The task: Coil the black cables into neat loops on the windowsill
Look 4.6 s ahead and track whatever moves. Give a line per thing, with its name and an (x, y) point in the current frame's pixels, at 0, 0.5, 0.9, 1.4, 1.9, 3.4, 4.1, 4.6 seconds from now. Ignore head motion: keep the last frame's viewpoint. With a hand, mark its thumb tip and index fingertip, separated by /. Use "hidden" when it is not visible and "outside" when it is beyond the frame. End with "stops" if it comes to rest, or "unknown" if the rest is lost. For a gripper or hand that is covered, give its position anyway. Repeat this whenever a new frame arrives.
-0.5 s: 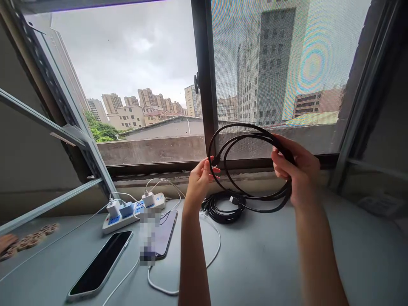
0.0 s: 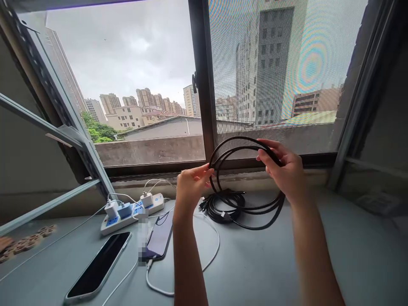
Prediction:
black HDMI cable: (247, 180) (254, 189) (247, 203) (243, 194) (242, 198) (244, 170) (263, 169) (242, 154)
left hand: (215, 169)/(212, 165) (227, 179)/(219, 162) (211, 156)/(230, 187) (225, 162)/(208, 187) (217, 166)/(232, 179) unknown
right hand: (259, 151)/(257, 142) (257, 164)/(252, 160) (249, 167)/(247, 164) (246, 161)/(246, 161) (252, 155)/(254, 154) (253, 173)/(251, 161) (277, 173)/(294, 167) (265, 148)/(271, 132)

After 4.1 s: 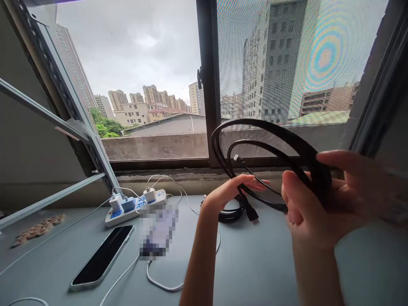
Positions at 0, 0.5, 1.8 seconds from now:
black HDMI cable: (268, 168) (246, 152) (248, 172)
left hand: (255, 176)/(267, 188) (219, 147)/(220, 165) (216, 148)/(221, 170)
right hand: (284, 174)/(304, 168) (271, 147)/(279, 130) (261, 148)/(257, 141)

